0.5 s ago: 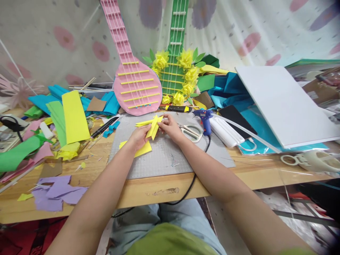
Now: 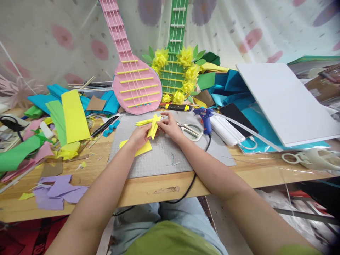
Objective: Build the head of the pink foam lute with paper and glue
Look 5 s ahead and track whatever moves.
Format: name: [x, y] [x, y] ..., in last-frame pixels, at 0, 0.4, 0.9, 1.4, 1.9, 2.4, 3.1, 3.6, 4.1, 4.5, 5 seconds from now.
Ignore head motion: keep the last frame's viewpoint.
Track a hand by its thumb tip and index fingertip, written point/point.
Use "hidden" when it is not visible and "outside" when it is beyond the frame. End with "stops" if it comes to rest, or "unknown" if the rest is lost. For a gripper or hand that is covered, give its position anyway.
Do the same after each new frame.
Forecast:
left hand: [141, 124]/[147, 124] [144, 126]/[149, 125] [144, 125]/[148, 125] [146, 125]/[149, 126] [143, 123]/[148, 127] [143, 125]/[149, 127] [149, 129]/[150, 128] [137, 122]/[142, 122] [139, 123]/[146, 121] stops
right hand: [145, 122]/[150, 116] [146, 122]/[150, 116] [144, 125]/[147, 117] [145, 120]/[147, 123] [148, 118]/[152, 122] [149, 117]/[151, 119] [149, 115]/[151, 120] [151, 114]/[153, 121] [149, 115]/[152, 121] [149, 115]/[151, 120] [150, 114]/[152, 116]

